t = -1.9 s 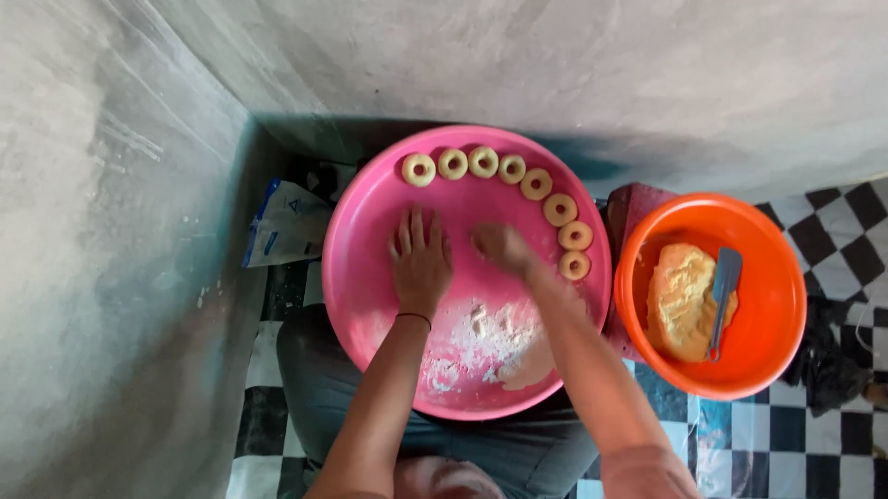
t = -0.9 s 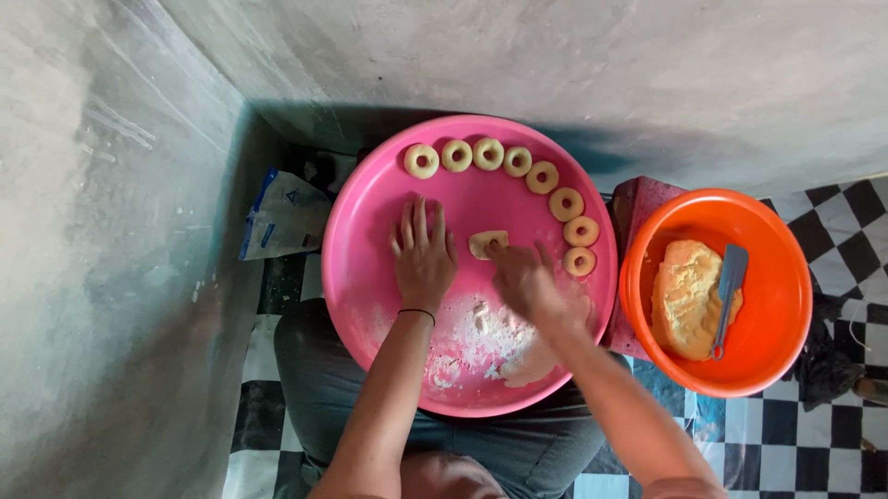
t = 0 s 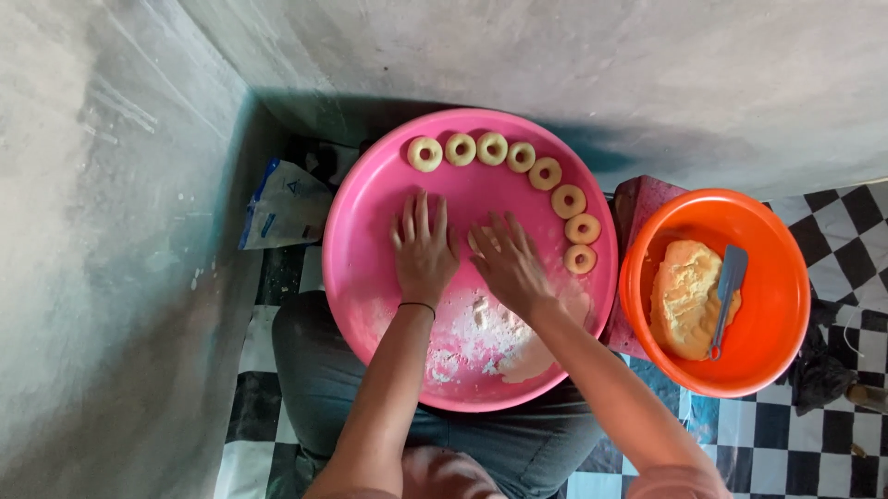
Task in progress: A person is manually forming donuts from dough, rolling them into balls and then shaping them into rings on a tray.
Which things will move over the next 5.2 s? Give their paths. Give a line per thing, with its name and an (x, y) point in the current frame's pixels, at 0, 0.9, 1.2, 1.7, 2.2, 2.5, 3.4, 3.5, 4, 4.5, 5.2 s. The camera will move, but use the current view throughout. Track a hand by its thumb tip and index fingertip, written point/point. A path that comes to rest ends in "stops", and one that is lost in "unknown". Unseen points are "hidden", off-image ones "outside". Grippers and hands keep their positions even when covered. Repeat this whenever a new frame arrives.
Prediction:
small piece of dough: (480, 243) (480, 256) hidden hidden hidden (494, 235) (498, 227) (498, 226) (501, 222) (497, 234) (493, 250)
right hand: (470, 255)/(471, 224) (479, 278)/(472, 257) (448, 277)/(443, 260) (481, 239)/(480, 220) (490, 250)/(497, 227) (485, 241)/(498, 206) (470, 269)/(461, 241) (490, 257)/(487, 235) (489, 221)/(497, 194) (469, 220)/(482, 198) (484, 255)/(488, 245)

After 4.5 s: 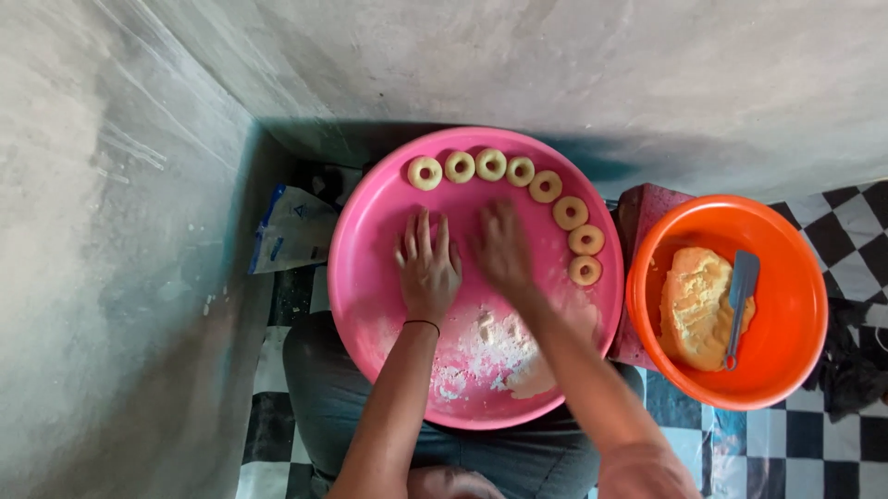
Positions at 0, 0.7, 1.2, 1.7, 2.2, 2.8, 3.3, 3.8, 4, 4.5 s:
small piece of dough: (498, 246) (494, 262) (500, 245) hidden hidden hidden (498, 264) (491, 241) stops
right hand: (469, 234)/(481, 211) (486, 267)/(489, 257) (481, 242)/(499, 245) (485, 232)/(494, 213) (475, 228)/(481, 206) (482, 257)/(476, 231) (489, 278)/(491, 255) (493, 227)/(501, 196) (468, 282)/(458, 250) (480, 241)/(483, 220)

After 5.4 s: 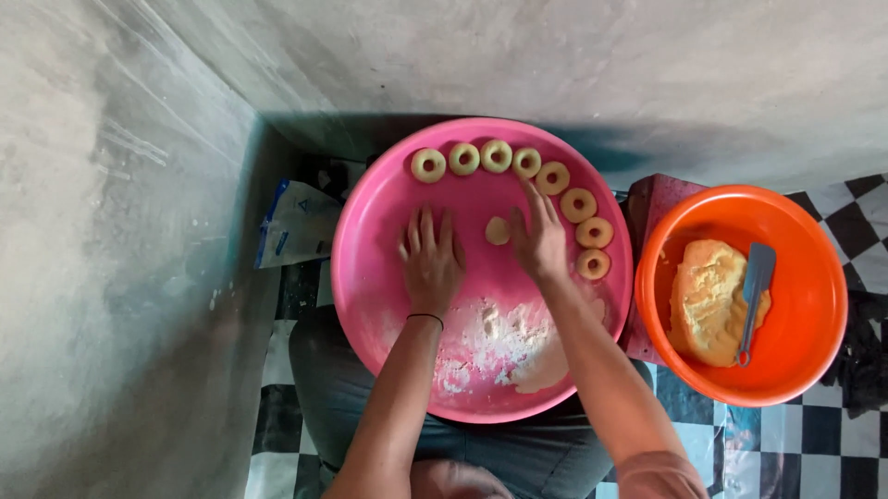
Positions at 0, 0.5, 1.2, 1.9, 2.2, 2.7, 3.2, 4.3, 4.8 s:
small piece of dough: (498, 231) (543, 217) hidden hidden (561, 213) hidden hidden hidden (498, 238)
left hand: (454, 238)/(450, 215) (456, 239)/(449, 215) (457, 240)/(450, 216) (452, 239)/(450, 212) (456, 238)/(449, 215) (453, 240)/(449, 213) (456, 238)/(450, 214) (431, 259)/(426, 234) (453, 234)/(447, 209)
right hand: (502, 218)/(514, 187) (524, 225)/(524, 212) (499, 266)/(492, 252) (479, 275)/(467, 248) (536, 210)/(553, 189) (476, 269)/(466, 239) (487, 258)/(488, 223) (504, 282)/(495, 258) (484, 270)/(476, 247)

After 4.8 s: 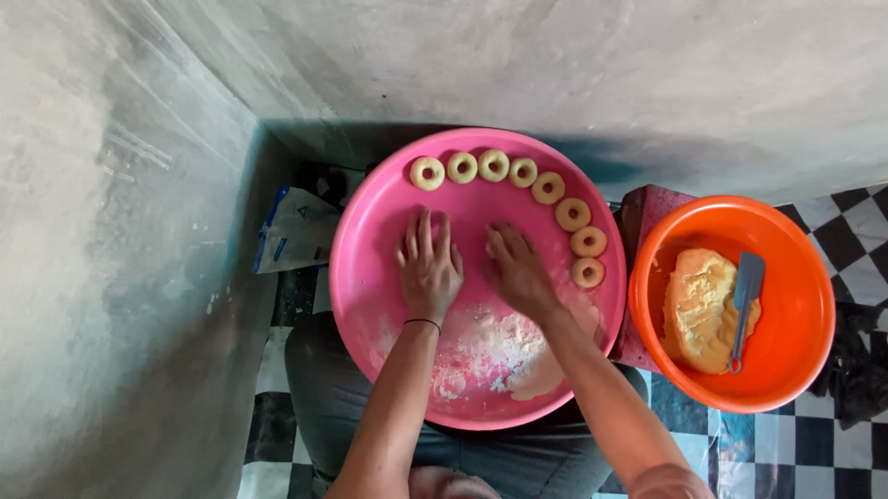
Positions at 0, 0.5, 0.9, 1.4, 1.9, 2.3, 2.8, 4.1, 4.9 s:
small piece of dough: (493, 248) (494, 273) (547, 316) (569, 374) (554, 380) (537, 366) (535, 375) (540, 379) (531, 340)
left hand: (448, 243)/(442, 219) (449, 246)/(444, 221) (433, 246)/(431, 222) (567, 396)/(567, 344) (559, 398)/(545, 367) (524, 373)/(516, 349) (519, 371)/(517, 349) (526, 395)/(530, 364) (477, 343)/(477, 322)
right hand: (478, 279)/(470, 257) (490, 278)/(495, 251) (564, 330)/(550, 288) (565, 397)/(583, 352) (560, 389)/(560, 363) (565, 371)/(560, 347) (561, 395)/(562, 372) (564, 392)/(554, 361) (584, 356)/(591, 337)

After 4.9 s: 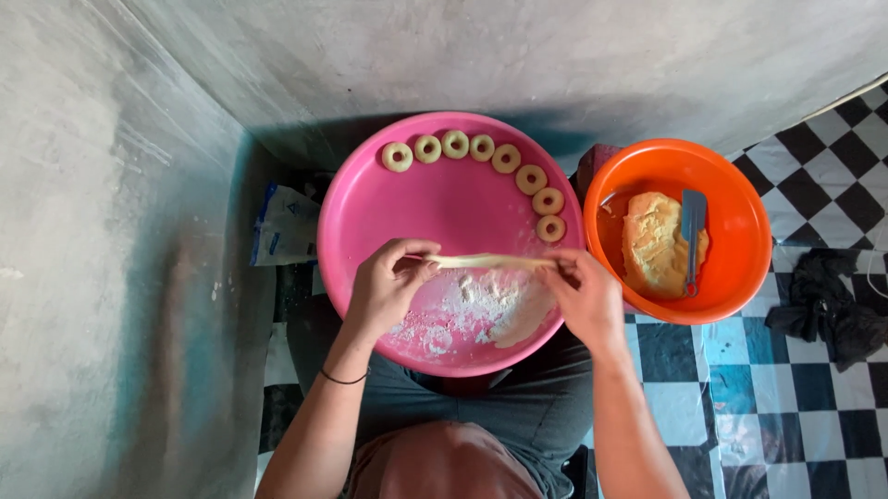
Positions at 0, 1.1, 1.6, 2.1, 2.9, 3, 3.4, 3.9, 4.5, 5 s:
small piece of dough: (488, 261) (488, 284) (492, 285) (488, 287) (496, 283) (495, 287) (486, 287) (482, 289) (490, 285) (493, 255)
left hand: (441, 264)/(440, 247) (460, 266)/(489, 271) (466, 288)/(475, 270) (464, 285)/(466, 261) (486, 299)/(502, 240) (481, 282)/(490, 241) (501, 305)/(490, 268) (495, 303)/(491, 277) (464, 288)/(473, 264) (460, 271)/(462, 246)
right hand: (538, 272)/(542, 256) (509, 289)/(512, 271) (518, 284)/(518, 264) (532, 297)/(528, 277) (499, 297)/(495, 270) (505, 295)/(501, 272) (502, 305)/(501, 274) (500, 309)/(498, 275) (524, 292)/(522, 271) (520, 278)/(533, 261)

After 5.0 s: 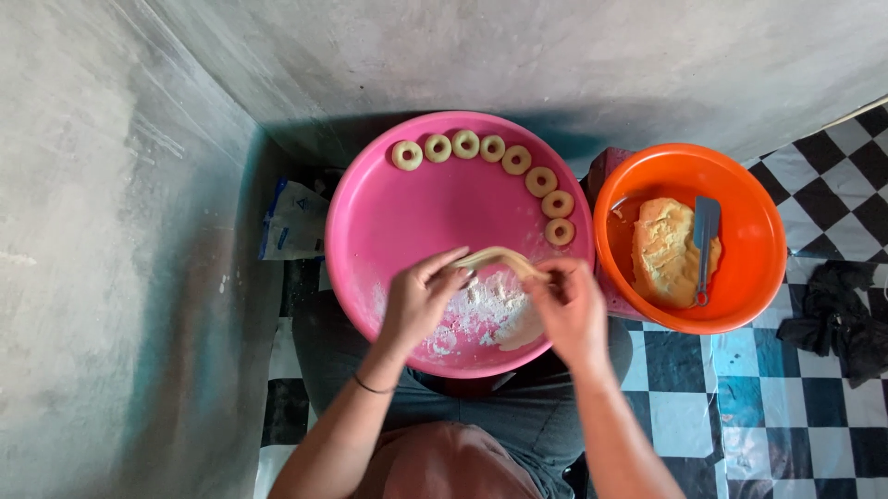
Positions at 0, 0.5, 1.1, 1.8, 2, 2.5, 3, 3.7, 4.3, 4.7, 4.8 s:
small piece of dough: (499, 258) (501, 273) (498, 285) (494, 289) (497, 289) (497, 277) (495, 294) (499, 289) (504, 267) (494, 288) (488, 292)
left hand: (466, 273)/(469, 249) (479, 271)/(472, 244) (485, 292)/(489, 273) (479, 295)/(483, 273) (470, 299)/(478, 278) (487, 301)/(490, 269) (500, 309)/(493, 268) (475, 306)/(477, 281) (500, 301)/(499, 265) (503, 308)/(488, 257) (503, 308)/(494, 274)
right hand: (526, 282)/(539, 266) (515, 292)/(524, 267) (511, 299)/(509, 277) (516, 308)/(514, 287) (532, 293)/(534, 270) (496, 305)/(518, 280) (507, 314)/(504, 280) (529, 298)/(524, 279) (504, 294)/(525, 275) (509, 304)/(513, 274) (506, 311)/(505, 280)

